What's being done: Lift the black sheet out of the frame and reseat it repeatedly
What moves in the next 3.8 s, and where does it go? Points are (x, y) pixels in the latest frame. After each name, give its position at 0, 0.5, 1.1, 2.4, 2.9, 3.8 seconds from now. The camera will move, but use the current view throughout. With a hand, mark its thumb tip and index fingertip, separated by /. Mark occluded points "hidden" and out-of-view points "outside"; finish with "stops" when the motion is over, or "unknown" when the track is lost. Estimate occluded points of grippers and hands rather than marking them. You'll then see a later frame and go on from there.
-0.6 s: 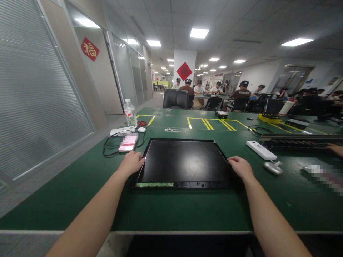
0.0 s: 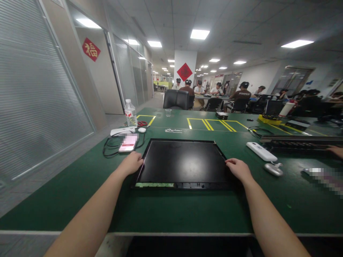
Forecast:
black glossy sheet: (183, 160) (182, 158) (182, 157) (182, 155) (182, 154) (184, 150)
left hand: (142, 160)/(140, 164) (145, 153)/(139, 156) (147, 151)/(144, 152) (152, 149)/(151, 147) (150, 146)/(151, 145) (154, 152)/(154, 137)

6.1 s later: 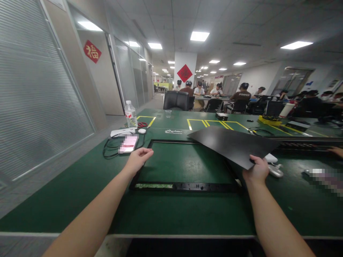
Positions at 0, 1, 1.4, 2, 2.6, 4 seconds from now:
black glossy sheet: (227, 147) (254, 151) (249, 149) (245, 148) hidden (211, 143)
left hand: (155, 152)/(151, 154) (157, 163)/(157, 162) (157, 166)/(158, 165) (157, 167)/(158, 165) (158, 167)/(158, 166) (150, 151)/(148, 149)

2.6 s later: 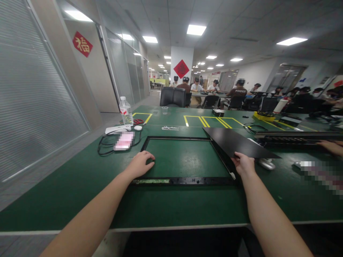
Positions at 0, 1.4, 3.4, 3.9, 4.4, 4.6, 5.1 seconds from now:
black glossy sheet: hidden (207, 139) (175, 149) (178, 152) (180, 153) stops
left hand: (154, 163)/(155, 162) (145, 147)/(144, 145) (137, 141)/(137, 135) (141, 145)/(140, 140) (144, 146)/(143, 142) stops

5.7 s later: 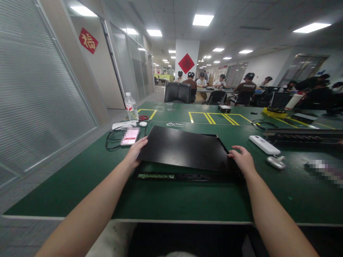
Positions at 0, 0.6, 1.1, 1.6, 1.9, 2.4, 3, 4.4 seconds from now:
left hand: (149, 141)/(150, 136) (152, 140)/(151, 140) (152, 142)/(151, 142) (153, 145)/(151, 142) (152, 145)/(151, 142) (154, 145)/(151, 142) (152, 147)/(151, 144) (151, 150)/(150, 147)
right hand: (231, 152)/(231, 148) (229, 152)/(230, 149) (229, 153)/(229, 151) (230, 154)/(229, 152) (230, 154)/(229, 152) (230, 154)/(229, 152) stops

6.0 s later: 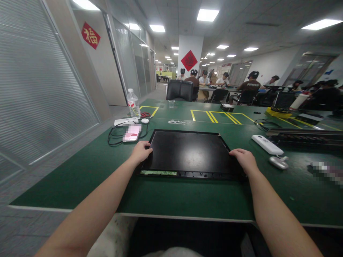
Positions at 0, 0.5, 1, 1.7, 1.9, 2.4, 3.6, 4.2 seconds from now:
left hand: (152, 149)/(153, 148) (154, 150)/(152, 144) (150, 148)/(149, 142) (148, 149)/(148, 147) (147, 149)/(149, 148) (151, 143)/(152, 139) (153, 142)/(149, 137) (156, 141)/(153, 138)
right hand: (232, 153)/(230, 153) (231, 152)/(230, 153) (232, 152)/(231, 152) (234, 156)/(232, 152) (234, 158)/(230, 153) stops

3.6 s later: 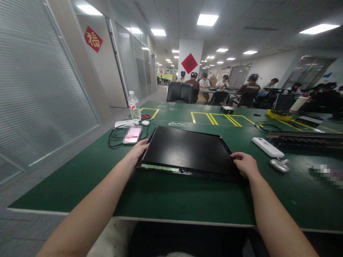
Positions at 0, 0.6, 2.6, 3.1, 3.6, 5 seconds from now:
black plastic monitor frame: (189, 172) (187, 178) stops
left hand: (153, 144)/(149, 139) (156, 143)/(153, 140) (154, 144)/(153, 147) (155, 151)/(152, 153) (158, 145)/(154, 146) (158, 144)/(152, 139)
right hand: (236, 162)/(231, 157) (236, 161)/(231, 157) (232, 161)/(227, 155) (231, 161)/(227, 156) (232, 160)/(228, 153) (230, 152)/(228, 153)

